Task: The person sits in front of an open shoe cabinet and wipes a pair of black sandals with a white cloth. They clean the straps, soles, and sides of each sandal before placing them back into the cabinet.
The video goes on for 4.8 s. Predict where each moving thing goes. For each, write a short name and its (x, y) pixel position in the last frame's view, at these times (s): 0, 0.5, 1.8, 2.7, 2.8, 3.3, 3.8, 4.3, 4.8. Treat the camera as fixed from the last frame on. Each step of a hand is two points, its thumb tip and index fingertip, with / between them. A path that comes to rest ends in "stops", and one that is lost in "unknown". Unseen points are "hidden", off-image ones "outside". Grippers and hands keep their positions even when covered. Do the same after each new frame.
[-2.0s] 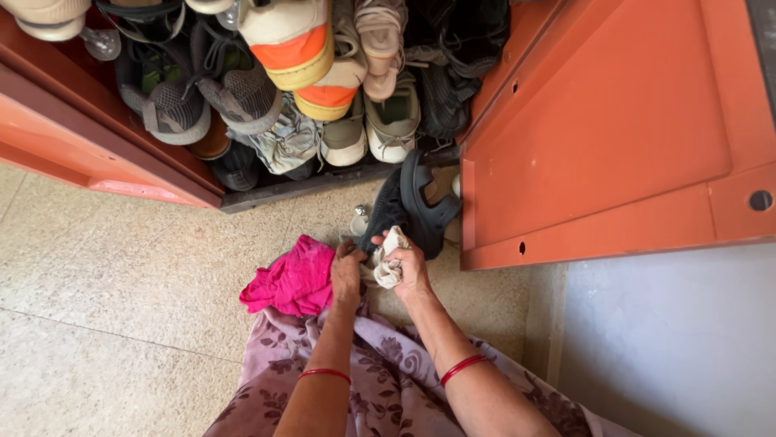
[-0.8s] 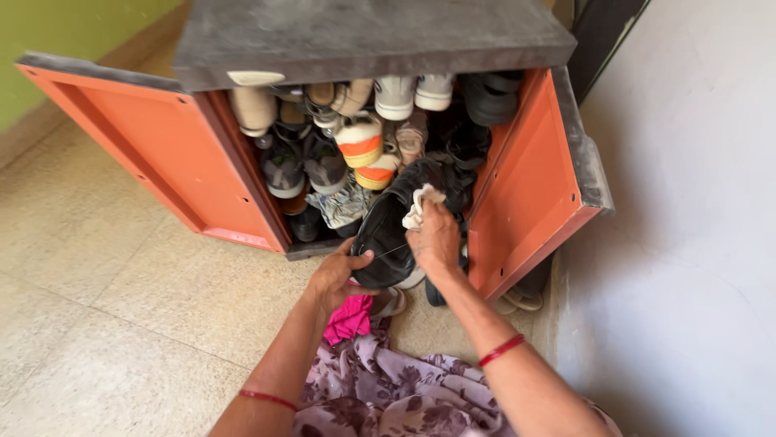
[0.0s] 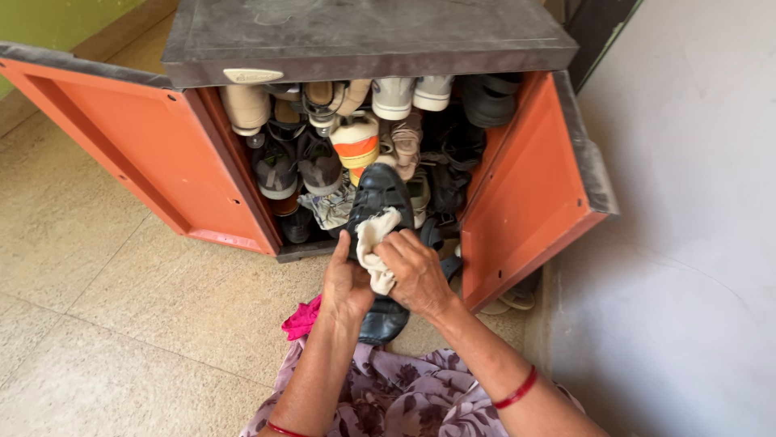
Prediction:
black strapped sandal: (378, 249) (373, 246) (379, 251) (395, 228) (383, 238) (377, 206) (390, 216) (394, 219) (395, 224)
white cloth: (377, 246) (454, 207) (405, 184) (335, 230) (342, 219) (350, 206) (402, 151) (393, 186) (374, 193)
left hand: (342, 230)/(374, 233) (363, 236)/(373, 242) (379, 236)/(386, 230) (378, 238)/(383, 227) (381, 241)/(373, 225) (349, 218)/(359, 208) (352, 219)/(360, 213) (365, 219)/(367, 215) (376, 226)/(384, 212)
right hand: (369, 261)/(378, 258) (449, 189)/(448, 184) (441, 212)/(416, 183) (386, 254)/(338, 250) (392, 238)/(351, 232) (393, 257)/(353, 232) (451, 191)/(421, 154) (444, 185)/(413, 169) (416, 210)/(371, 208)

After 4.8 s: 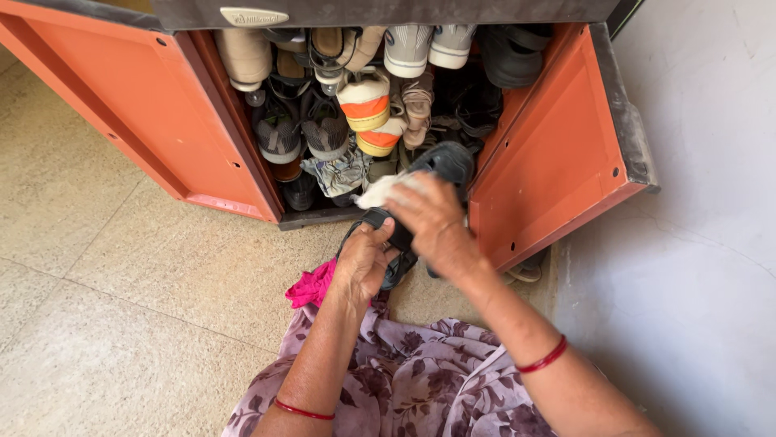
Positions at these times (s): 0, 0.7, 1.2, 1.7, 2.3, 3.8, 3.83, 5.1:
black strapped sandal: (403, 218) (382, 221) (383, 221) (392, 191) (407, 216) (386, 204) (386, 208) (358, 222)
white cloth: (388, 189) (420, 170) (392, 184) (419, 223) (454, 188) (416, 210) (417, 209) (412, 262)
left hand: (388, 219)/(393, 210) (400, 227)/(403, 212) (396, 232)/(401, 234) (365, 206)/(367, 193) (393, 219)/(401, 208) (349, 199)/(364, 193) (353, 199)/(370, 193) (343, 201)/(331, 201)
right hand: (420, 204)/(386, 201) (454, 197)/(427, 183) (423, 216)/(388, 206) (428, 240)/(411, 227) (411, 213)/(397, 172) (410, 228)/(422, 196) (411, 222)/(423, 198) (406, 258)/(402, 256)

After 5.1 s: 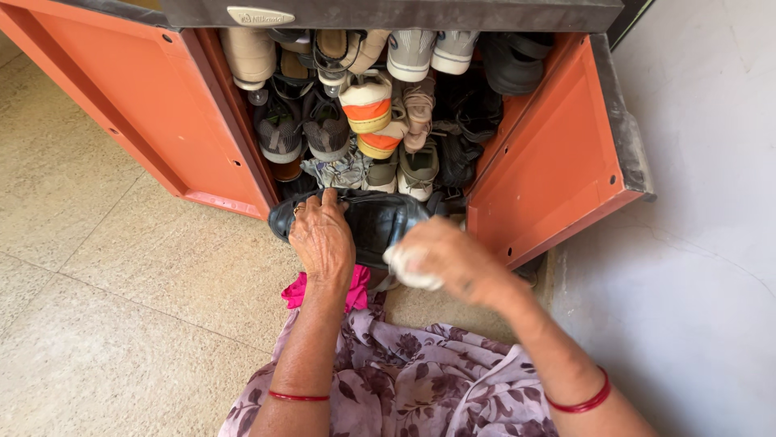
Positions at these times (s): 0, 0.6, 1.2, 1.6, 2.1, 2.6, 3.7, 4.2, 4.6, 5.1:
black strapped sandal: (358, 223) (368, 228) (374, 238) (405, 259) (377, 242) (384, 227) (376, 234) (355, 241) (390, 250) (390, 240)
white cloth: (412, 265) (465, 225) (391, 234) (445, 167) (407, 217) (427, 213) (434, 237) (435, 237) (417, 216) (425, 222)
left hand: (343, 202)/(331, 202) (351, 205)/(342, 193) (347, 205)/(356, 182) (388, 216)/(399, 199) (349, 205)/(350, 183) (370, 202)/(368, 182) (416, 275)/(388, 234) (423, 262)/(380, 231) (407, 236)/(402, 230) (410, 236)/(405, 218)
right hand: (406, 260)/(401, 258) (454, 219)/(455, 209) (401, 253)/(383, 230) (456, 173)/(448, 154) (405, 225)/(398, 210) (407, 231)/(414, 214) (416, 250)/(421, 205) (420, 246)/(417, 214) (416, 294)/(398, 203) (400, 284)/(405, 214)

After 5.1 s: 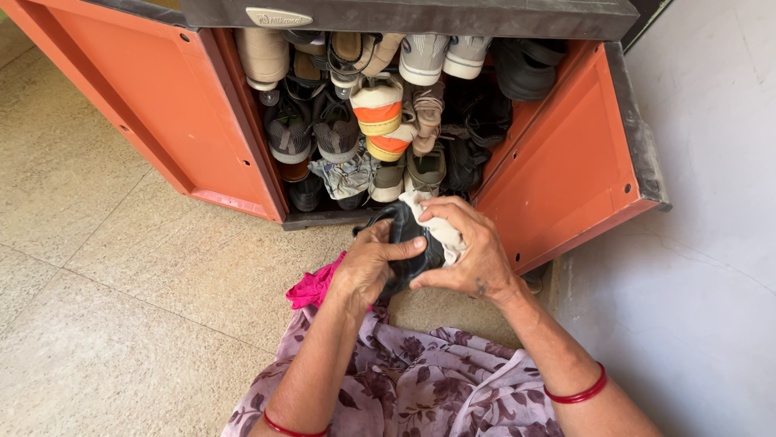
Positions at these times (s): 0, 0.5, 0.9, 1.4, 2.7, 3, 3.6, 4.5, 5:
black strapped sandal: (403, 243) (372, 241) (352, 239) (353, 231) (366, 231) (366, 233) (391, 231) (391, 250) (401, 237)
white cloth: (439, 227) (447, 227) (445, 225) (434, 227) (412, 211) (413, 219) (416, 219) (420, 220) (440, 238)
left hand: (422, 240)/(417, 222) (423, 268)/(397, 204) (422, 253)/(391, 195) (420, 269)/(374, 182) (399, 272)/(403, 216) (406, 267)/(402, 230) (430, 239)/(401, 220) (380, 201)/(389, 218) (395, 205)/(392, 209)
right hand: (411, 287)/(419, 218) (418, 270)/(428, 214) (415, 271)/(427, 208) (414, 283)/(426, 198) (407, 276)/(413, 216) (405, 272)/(410, 232) (432, 243)/(425, 214) (421, 231)/(418, 196) (431, 197)/(424, 190)

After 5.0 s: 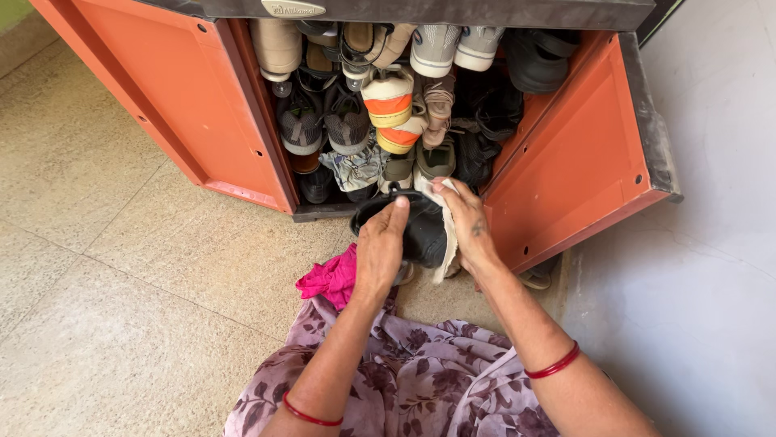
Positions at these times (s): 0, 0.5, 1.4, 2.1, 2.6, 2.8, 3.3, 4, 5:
black strapped sandal: (406, 228) (395, 234) (405, 230) (414, 240) (406, 238) (402, 240) (402, 241) (418, 262) (406, 229)
white cloth: (445, 231) (422, 222) (386, 215) (462, 201) (455, 215) (438, 199) (451, 208) (441, 220) (479, 197)
left hand: (401, 197)/(398, 201) (391, 202)/(395, 203) (365, 189)/(400, 199) (393, 192)/(401, 222) (359, 183)/(385, 227) (359, 181)/(386, 224) (365, 189)/(382, 233) (449, 260)/(419, 262) (406, 223)/(412, 229)
right hand: (436, 189)/(429, 182) (425, 202)/(419, 192) (395, 228)/(386, 209) (478, 174)/(470, 170) (474, 187)/(460, 194) (454, 205)/(443, 200) (468, 187)/(456, 191) (435, 234)/(442, 219) (487, 183)/(499, 159)

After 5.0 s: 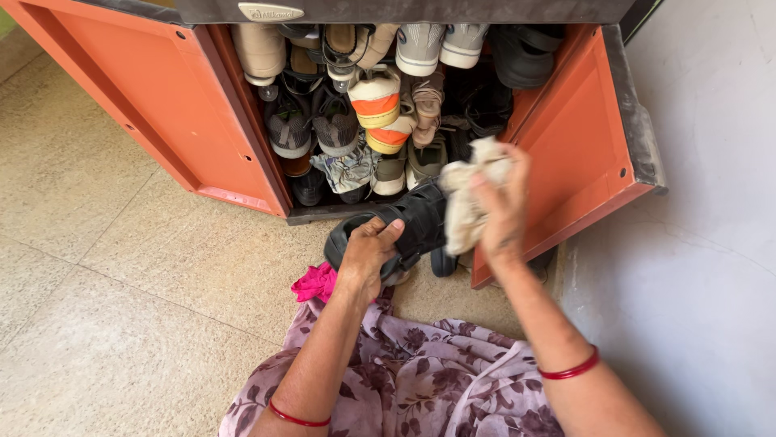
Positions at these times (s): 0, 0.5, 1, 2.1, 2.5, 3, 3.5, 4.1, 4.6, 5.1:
black strapped sandal: (398, 228) (385, 226) (389, 233) (398, 218) (395, 204) (407, 211) (405, 204) (405, 208) (402, 223) (392, 230)
white cloth: (468, 194) (451, 215) (440, 235) (480, 176) (431, 193) (448, 175) (388, 233) (382, 258) (397, 220) (437, 194)
left hand: (398, 222)/(404, 229) (403, 222)/(417, 222) (401, 231)/(413, 227) (361, 209)/(358, 214) (358, 212)/(362, 208) (374, 216)/(379, 213) (365, 214)/(365, 210) (370, 212)/(373, 209) (382, 225)/(380, 222) (396, 228)/(398, 216)
right hand: (475, 179)/(487, 156) (464, 184)/(457, 173) (436, 205)/(424, 198) (483, 180)/(486, 158) (452, 218)/(430, 195) (459, 185)/(460, 146) (395, 240)/(389, 218) (379, 267)/(377, 249) (405, 238)/(398, 215) (449, 216)/(438, 193)

